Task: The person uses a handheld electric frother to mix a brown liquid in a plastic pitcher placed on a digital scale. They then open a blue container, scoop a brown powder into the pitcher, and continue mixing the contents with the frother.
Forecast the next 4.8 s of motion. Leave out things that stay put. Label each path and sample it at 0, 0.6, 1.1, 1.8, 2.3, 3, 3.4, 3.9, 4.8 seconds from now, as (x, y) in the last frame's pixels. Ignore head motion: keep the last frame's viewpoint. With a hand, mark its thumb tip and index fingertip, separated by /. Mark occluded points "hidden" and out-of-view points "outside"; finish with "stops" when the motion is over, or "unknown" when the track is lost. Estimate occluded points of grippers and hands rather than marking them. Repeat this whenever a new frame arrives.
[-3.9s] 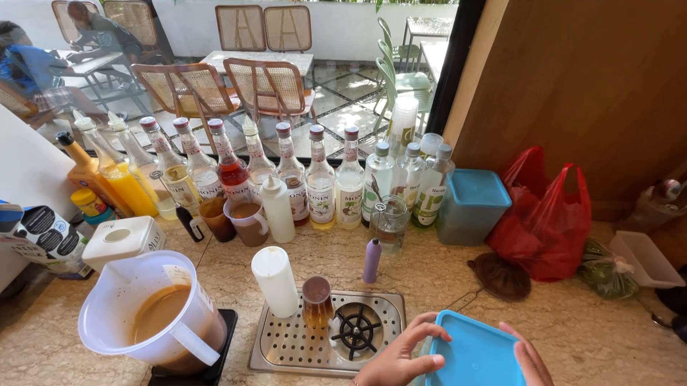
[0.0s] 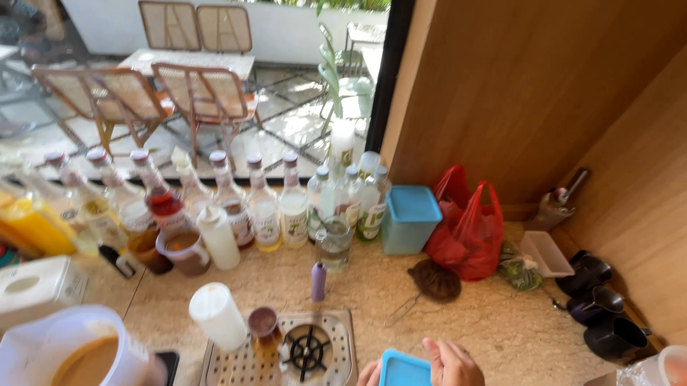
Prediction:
light blue plastic container of brown powder: (406, 377) outside outside outside outside outside outside outside outside
blue plastic lid: (407, 370) outside (458, 364) (458, 364) (458, 364) hidden hidden hidden hidden
left hand: outside/(387, 341) outside/(376, 356) outside/(371, 373) outside outside outside outside outside outside
right hand: (429, 343)/(442, 362) (544, 374)/outside outside outside outside outside outside outside outside

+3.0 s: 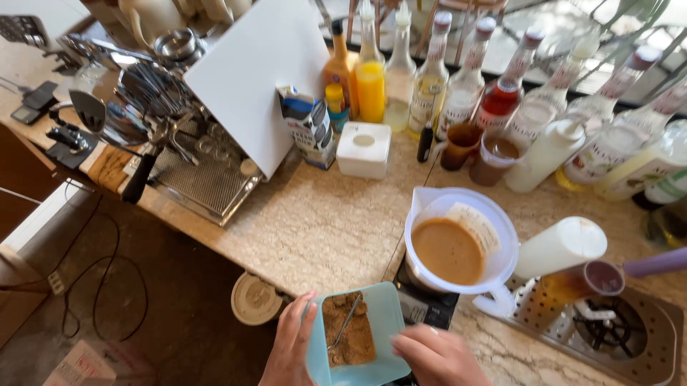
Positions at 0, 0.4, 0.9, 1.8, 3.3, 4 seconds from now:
light blue plastic container of brown powder: (356, 336) (340, 317) (329, 286) (336, 291) stops
metal spoon: (347, 320) (342, 324) (325, 264) (350, 302) (335, 312) hidden
left hand: (338, 370)/(315, 302) (323, 354)/(314, 291) (317, 322)/(301, 251) (322, 332)/(312, 252) (327, 335)/(310, 259) (328, 336)/(315, 260)
right hand: (401, 344)/(394, 338) (362, 311)/(364, 316) (349, 282)/(337, 268) (370, 316)/(370, 312) (370, 325)/(371, 325) (368, 318)/(361, 317)

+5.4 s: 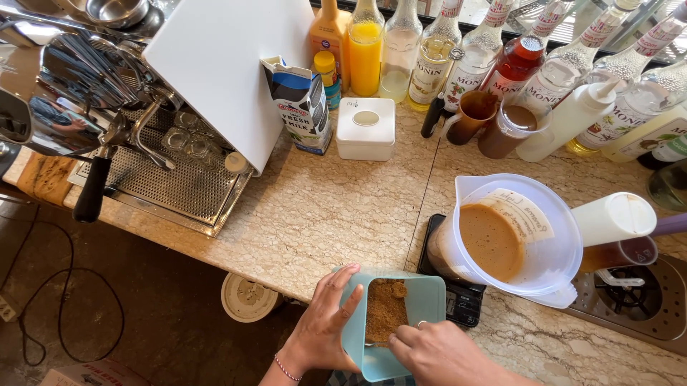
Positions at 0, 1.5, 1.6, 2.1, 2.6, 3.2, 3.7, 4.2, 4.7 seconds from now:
metal spoon: (376, 344) (380, 299) (378, 306) (369, 339) (372, 340) (376, 342) (390, 321) (403, 301) (375, 320)
left hand: (383, 362)/(361, 288) (380, 372)/(362, 288) (381, 371)/(363, 289) (381, 366)/(362, 291) (380, 366)/(362, 294) (380, 370)/(361, 292) (382, 369)/(366, 293) (379, 374)/(361, 293) (376, 374)/(355, 293)
right hand: (411, 353)/(400, 342) (425, 322)/(413, 320) (411, 331)/(402, 331) (406, 351)/(397, 348) (402, 358)/(390, 350) (418, 352)/(408, 346) (403, 360)/(389, 348) (445, 318)/(436, 318) (415, 337)/(404, 334)

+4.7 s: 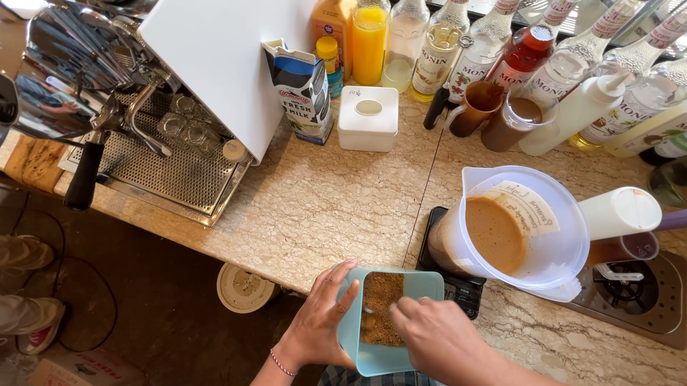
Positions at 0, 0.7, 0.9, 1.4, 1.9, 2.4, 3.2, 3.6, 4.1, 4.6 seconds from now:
metal spoon: (376, 312) (364, 340) (368, 337) (377, 330) (394, 289) (389, 291) hidden hidden (373, 318) (368, 346)
left hand: (378, 367)/(359, 285) (377, 358)/(357, 284) (378, 360)/(357, 286) (380, 361)/(361, 286) (380, 367)/(360, 287) (378, 366)/(358, 285) (374, 349)/(354, 280) (374, 352)/(354, 285) (374, 358)/(353, 290) (379, 367)/(360, 297)
right hand: (417, 329)/(405, 326) (397, 345)/(387, 337) (399, 336)/(388, 332) (416, 341)/(405, 337) (438, 315)/(426, 308) (431, 310)/(423, 304) (390, 333)/(384, 331) (391, 339)/(384, 338) (421, 328)/(408, 328) (411, 354)/(400, 348)

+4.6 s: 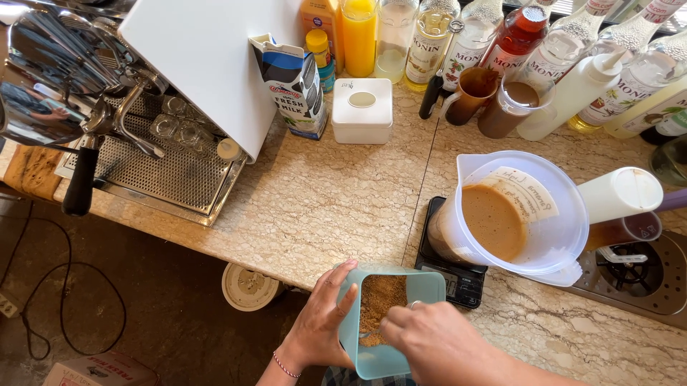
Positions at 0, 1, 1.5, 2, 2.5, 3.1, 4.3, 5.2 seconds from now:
light blue plastic container of brown powder: (390, 322) (391, 321) (393, 314) (396, 310) (394, 307) stops
metal spoon: (369, 338) (388, 312) (394, 282) (411, 276) (397, 278) (400, 287) (382, 267) (379, 281)
left hand: (380, 358)/(357, 289) (381, 362)/(358, 288) (381, 360)/(358, 279) (381, 354)/(364, 276) (377, 351)/(365, 274) (378, 356)/(361, 273) (372, 354)/(357, 266) (375, 356)/(353, 271)
right hand: (412, 344)/(402, 339) (430, 322)/(419, 324) (433, 303)/(427, 300) (436, 294)/(437, 298) (421, 292)/(424, 297) (423, 297)/(427, 302) (407, 278)/(409, 283) (422, 294)/(416, 300)

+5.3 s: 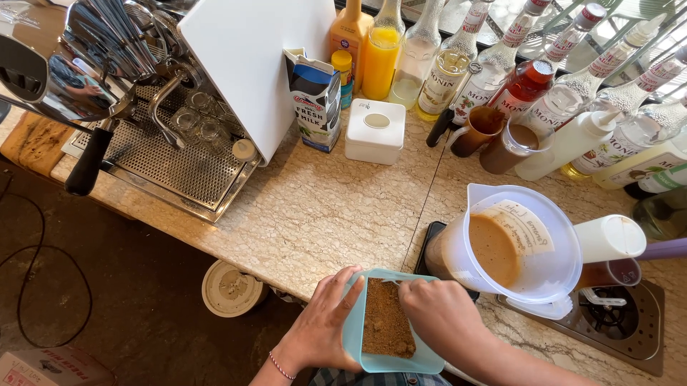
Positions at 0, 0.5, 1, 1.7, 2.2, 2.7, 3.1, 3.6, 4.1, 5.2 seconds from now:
light blue plastic container of brown powder: (392, 321) (387, 321) (386, 318) (459, 238) (557, 150) (541, 149) (546, 144) (586, 149) stops
metal spoon: (395, 283) (379, 300) (391, 317) (539, 203) (542, 192) (544, 184) (559, 209) hidden hidden hidden
left hand: (370, 369)/(363, 280) (366, 368)/(357, 280) (361, 366)/(352, 274) (434, 307)/(462, 226) (522, 233)/(615, 147) (501, 226)/(614, 156) (512, 206)/(617, 155) (555, 149)/(636, 160) (552, 148)/(626, 165) (560, 160)/(629, 169)
right hand: (420, 301)/(417, 305) (419, 318)/(412, 318) (436, 332)/(434, 332) (568, 237)/(568, 207) (580, 150)/(574, 171) (571, 199)/(559, 181) (615, 233)/(590, 215) (579, 179)/(567, 196) (567, 204)/(553, 180) (541, 200)/(540, 213)

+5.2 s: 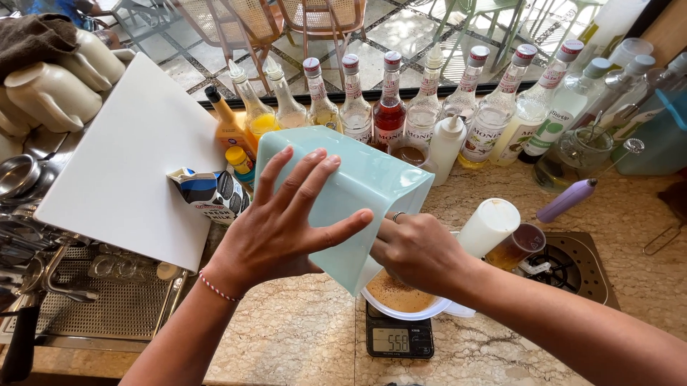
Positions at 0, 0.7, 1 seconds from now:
metal spoon: hidden (374, 220) (387, 231)
left hand: (339, 216)/(372, 210) (320, 204)/(362, 213) (332, 223)/(364, 210)
right hand: (379, 233)/(384, 244) (401, 226)/(385, 218) (427, 240)/(407, 228)

